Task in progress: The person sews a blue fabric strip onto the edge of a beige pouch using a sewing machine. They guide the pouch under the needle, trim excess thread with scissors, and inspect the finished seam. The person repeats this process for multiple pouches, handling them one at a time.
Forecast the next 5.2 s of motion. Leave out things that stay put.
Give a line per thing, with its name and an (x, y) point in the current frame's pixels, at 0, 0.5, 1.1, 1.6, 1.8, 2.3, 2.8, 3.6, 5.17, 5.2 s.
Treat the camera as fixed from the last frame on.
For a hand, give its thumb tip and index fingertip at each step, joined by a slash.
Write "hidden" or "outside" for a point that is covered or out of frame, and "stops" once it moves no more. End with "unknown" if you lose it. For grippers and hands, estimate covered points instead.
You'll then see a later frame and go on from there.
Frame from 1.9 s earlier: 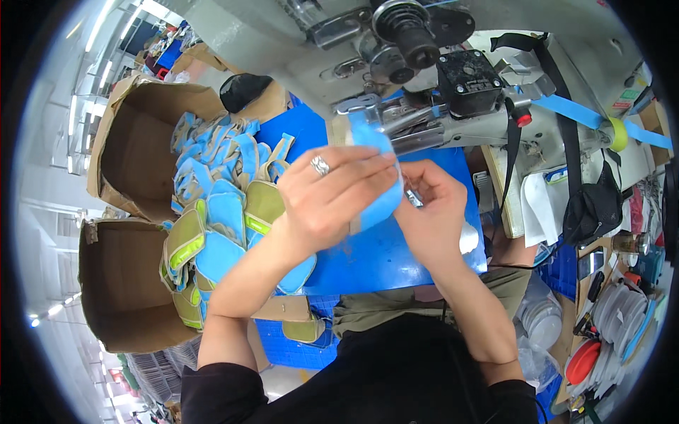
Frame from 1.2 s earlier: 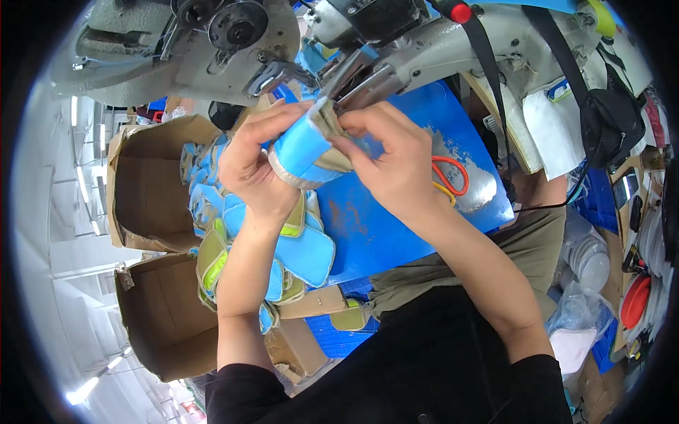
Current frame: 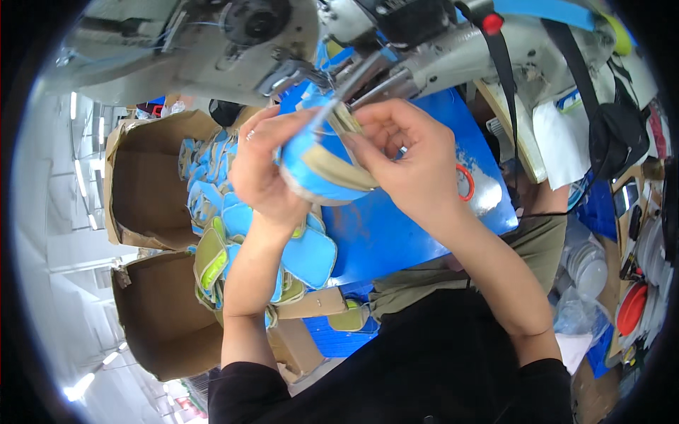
blue and beige fabric pouch: (324, 157) (348, 145) (351, 156) (338, 173) (331, 181) (341, 173) (345, 152) (301, 133) (334, 140) (329, 139)
left hand: (327, 139)/(311, 117) (344, 156)/(352, 130) (342, 150)/(349, 122) (355, 170)/(339, 144) (350, 178)/(333, 145) (360, 184)/(341, 156) (353, 159)/(345, 124) (262, 124)/(269, 93) (324, 125)/(337, 114) (315, 124)/(332, 113)
right hand: (354, 142)/(362, 121) (370, 145)/(364, 126) (378, 151)/(365, 131) (364, 167)/(358, 142) (362, 168)/(357, 142) (363, 162)/(358, 134) (357, 134)/(356, 111) (360, 137)/(356, 116) (356, 135)/(363, 120) (355, 138)/(362, 124)

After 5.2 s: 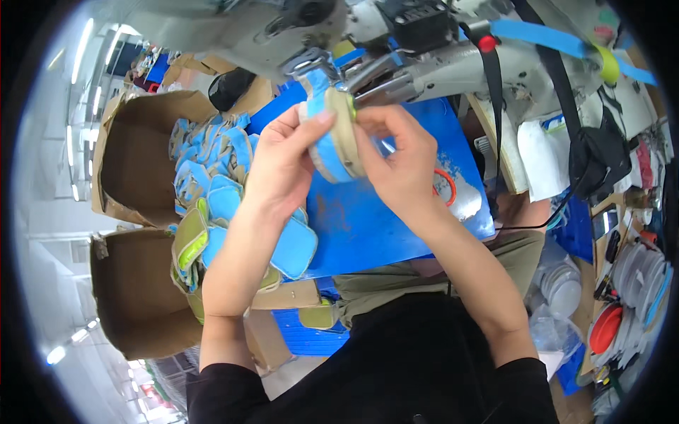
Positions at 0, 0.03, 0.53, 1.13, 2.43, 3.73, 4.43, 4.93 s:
blue and beige fabric pouch: (332, 129) (328, 129) (336, 135) (340, 145) (350, 149) (340, 147) (342, 134) (340, 120)
left hand: (326, 114)/(338, 107) (318, 112)/(334, 106) (346, 116)/(337, 100) (356, 113)/(332, 84) (358, 105)/(341, 82) (351, 141)/(360, 142) (366, 128)/(368, 129) (357, 103)/(358, 103)
right hand: (353, 128)/(361, 115) (351, 131)/(360, 119) (353, 139)/(361, 123) (363, 136)/(361, 114) (378, 155)/(369, 136) (376, 168)/(367, 149) (387, 174)/(381, 161) (374, 144)/(368, 134)

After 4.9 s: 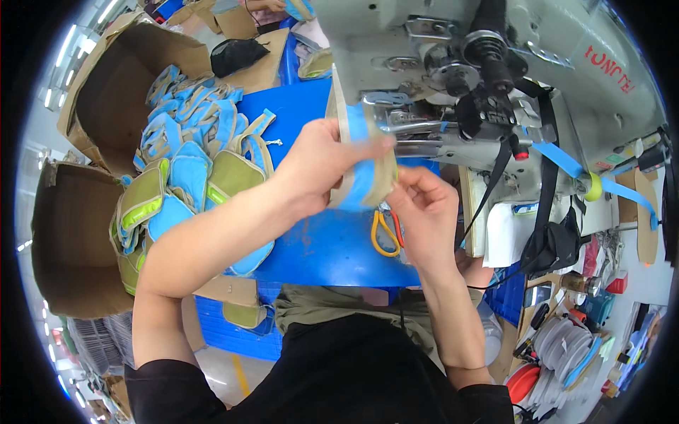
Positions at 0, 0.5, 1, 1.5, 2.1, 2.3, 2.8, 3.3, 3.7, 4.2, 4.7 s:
blue and beige fabric pouch: (364, 152) (357, 150) (353, 140) (355, 141) (358, 148) (356, 153) (352, 148) (363, 154) (364, 161) (356, 162) (363, 161)
left hand: (390, 145)/(385, 142) (385, 152)/(381, 146) (364, 149)/(366, 140) (368, 148)/(370, 138) (380, 152)/(378, 135) (372, 147)/(372, 133) (370, 150)/(370, 131) (382, 154)/(376, 132) (378, 153)/(374, 132) (363, 145)/(367, 146) (384, 147)/(380, 142)
right hand: (386, 185)/(383, 174) (383, 173)/(380, 160) (389, 167)/(386, 153) (373, 176)/(384, 161) (376, 170)/(382, 155) (374, 168)/(380, 151) (374, 174)/(381, 156) (376, 182)/(378, 164) (382, 182)/(379, 159) (374, 199)/(375, 178) (377, 203)/(379, 184)

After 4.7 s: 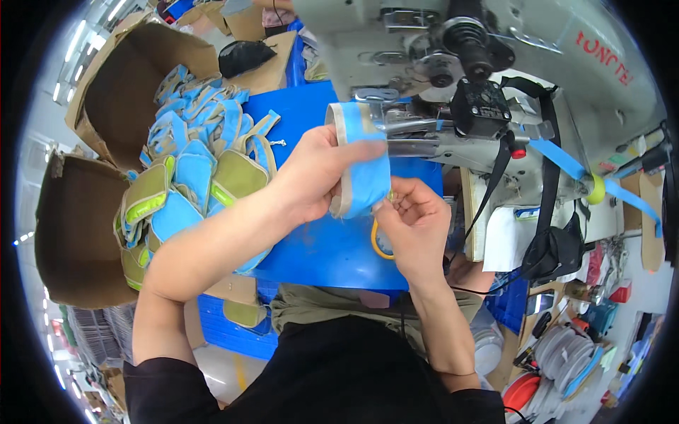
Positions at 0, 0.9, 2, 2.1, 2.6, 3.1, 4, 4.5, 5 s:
blue and beige fabric pouch: (360, 159) (359, 155) (361, 163) (362, 162) (359, 150) (358, 149) (352, 148) (354, 141) (358, 157)
left hand: (381, 145)/(378, 141) (377, 152)/(375, 150) (353, 143)/(371, 146) (356, 145)/(371, 148) (369, 159)/(372, 151) (366, 140)/(371, 136) (359, 150)/(358, 128) (370, 151)/(368, 127) (374, 141)/(372, 123)
right hand: (373, 202)/(376, 183) (379, 182)/(380, 161) (382, 174)/(387, 156) (382, 174)/(387, 158) (385, 179)/(386, 166) (383, 165)/(384, 152) (360, 174)/(379, 158) (365, 171)/(376, 164) (368, 172)/(375, 165)

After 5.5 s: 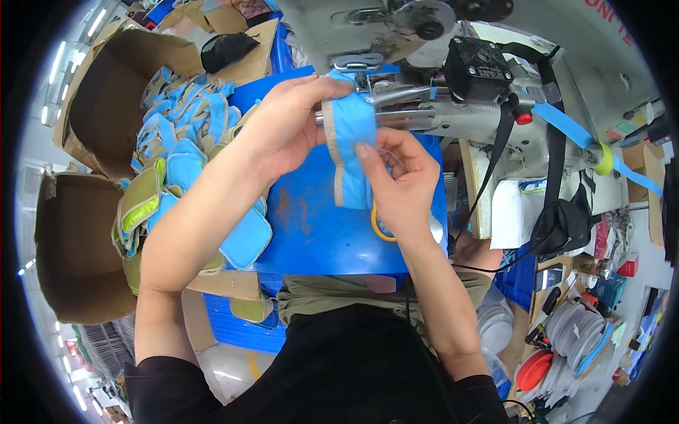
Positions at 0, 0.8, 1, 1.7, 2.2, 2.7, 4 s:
blue and beige fabric pouch: (350, 138) (357, 152) (351, 152) (346, 153) (346, 164) (343, 166) (346, 159)
left hand: (343, 84)/(351, 87) (340, 97)/(344, 92) (343, 108)/(344, 93) (333, 91)/(341, 85) (334, 79)/(342, 76) (332, 100)/(342, 92) (340, 91)/(343, 87)
right hand: (359, 149)/(366, 137) (365, 144)/(367, 130) (357, 153)/(363, 132) (356, 146)/(355, 137) (366, 149)/(362, 141) (353, 149)/(362, 134) (359, 130)/(353, 129)

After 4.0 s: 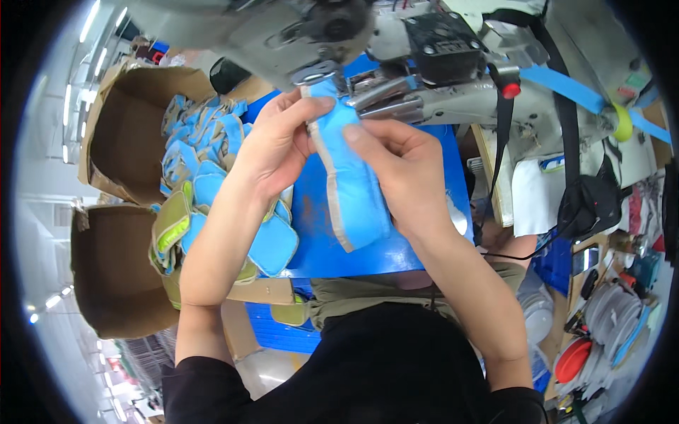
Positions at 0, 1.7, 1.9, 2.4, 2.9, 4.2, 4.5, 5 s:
blue and beige fabric pouch: (344, 164) (350, 157) (347, 160) (343, 156) (359, 102) (322, 203) (347, 215) (318, 207)
scissors with red and yellow handles: (417, 212) (417, 212) (417, 212) (417, 212) (417, 212) (405, 197) (433, 206) (376, 223)
left hand: (326, 100)/(331, 94) (342, 153)/(359, 153) (332, 75)/(343, 75) (330, 64)/(334, 64) (308, 39)/(316, 41) (295, 201)/(301, 201) (284, 198)/(301, 191) (311, 215)/(311, 211)
right hand: (350, 135)/(348, 133) (361, 141)/(360, 135) (360, 142)/(356, 137) (374, 151)/(364, 152) (401, 137)/(400, 125) (423, 218)/(426, 186) (434, 222)/(440, 186) (365, 244)/(383, 207)

